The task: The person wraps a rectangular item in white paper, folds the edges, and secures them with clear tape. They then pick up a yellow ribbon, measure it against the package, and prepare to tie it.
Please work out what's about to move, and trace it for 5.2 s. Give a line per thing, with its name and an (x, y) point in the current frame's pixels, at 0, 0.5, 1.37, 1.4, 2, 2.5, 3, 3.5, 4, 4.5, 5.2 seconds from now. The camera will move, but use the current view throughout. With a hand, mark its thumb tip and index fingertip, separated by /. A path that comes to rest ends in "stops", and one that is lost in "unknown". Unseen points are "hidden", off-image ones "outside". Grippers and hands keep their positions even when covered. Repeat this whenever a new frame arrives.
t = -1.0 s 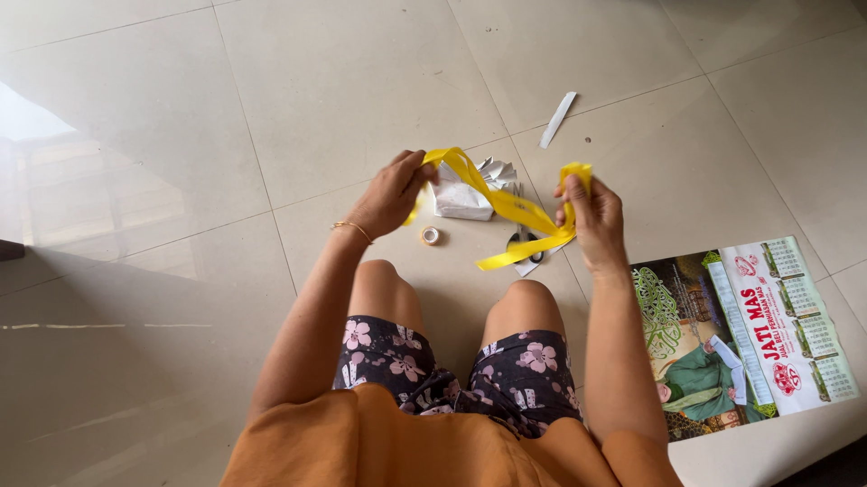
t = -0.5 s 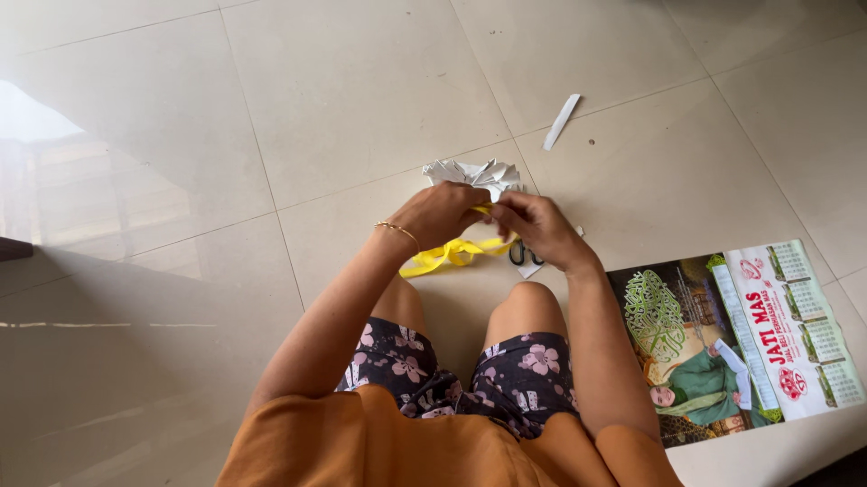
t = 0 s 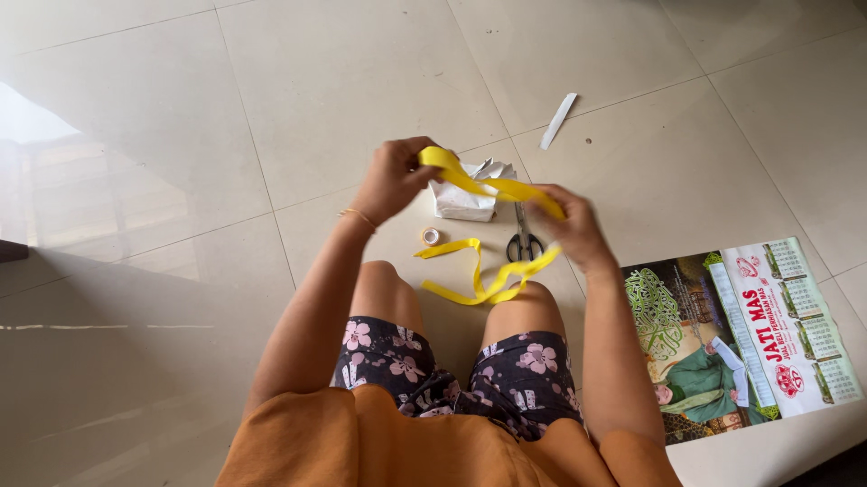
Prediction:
yellow satin ribbon: (493, 189) (493, 180) (501, 145) (501, 145) (550, 102) (565, 99) (584, 48) (655, 132) (591, 34) (549, 191) (498, 137)
left hand: (438, 171)/(447, 159) (434, 172)/(440, 176) (235, 101)/(257, 108) (233, 102)/(254, 109) (406, 171)/(375, 117) (429, 118)/(434, 138) (326, 26)/(362, 31) outside (300, 15)/(311, 5) (430, 74)/(452, 37) (495, 155)/(507, 138)
right hand: (530, 198)/(528, 182) (571, 200)/(562, 202) (769, 170)/(737, 175) (771, 167)/(738, 172) (679, 72)/(673, 93) (735, 83)/(717, 79) (814, 93)/(815, 87) outside outside/(858, 30) (628, 82)/(597, 67) (507, 137)/(522, 129)

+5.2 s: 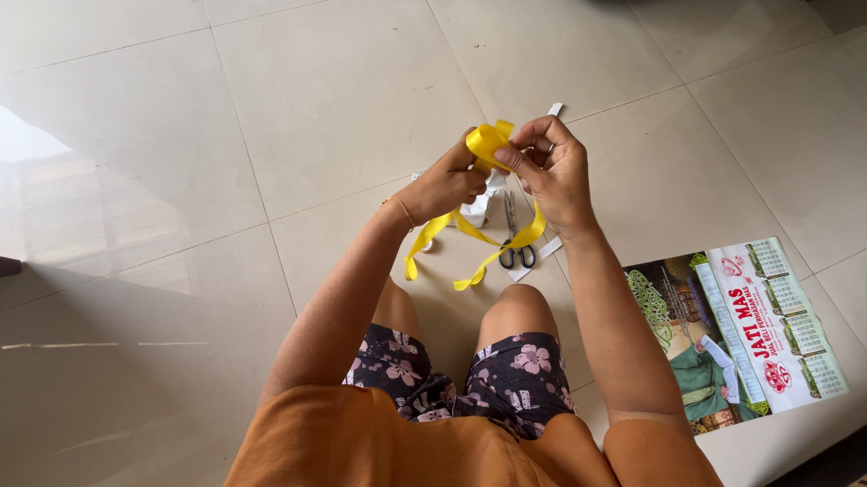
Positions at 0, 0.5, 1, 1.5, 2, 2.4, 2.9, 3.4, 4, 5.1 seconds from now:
yellow satin ribbon: (490, 152) (497, 167) (483, 210) (489, 195) (493, 199) (498, 197) (483, 191) (495, 181) (513, 172) (490, 200)
left hand: (488, 169)/(499, 153) (489, 142)/(507, 147) (480, 172)/(489, 180) (488, 177)/(495, 180) (494, 187)/(497, 187) (491, 184)/(496, 182) (466, 177)/(479, 168) (450, 195)/(463, 177) (419, 192)/(426, 179) (489, 220)/(496, 215)
right hand: (500, 151)/(514, 144) (513, 141)/(513, 135) (479, 213)/(483, 205) (492, 197)/(508, 182) (501, 201)/(512, 187) (524, 181)/(513, 183) (535, 170)/(536, 161) (545, 155)/(550, 148) (637, 135)/(650, 130) (544, 155)/(550, 153)

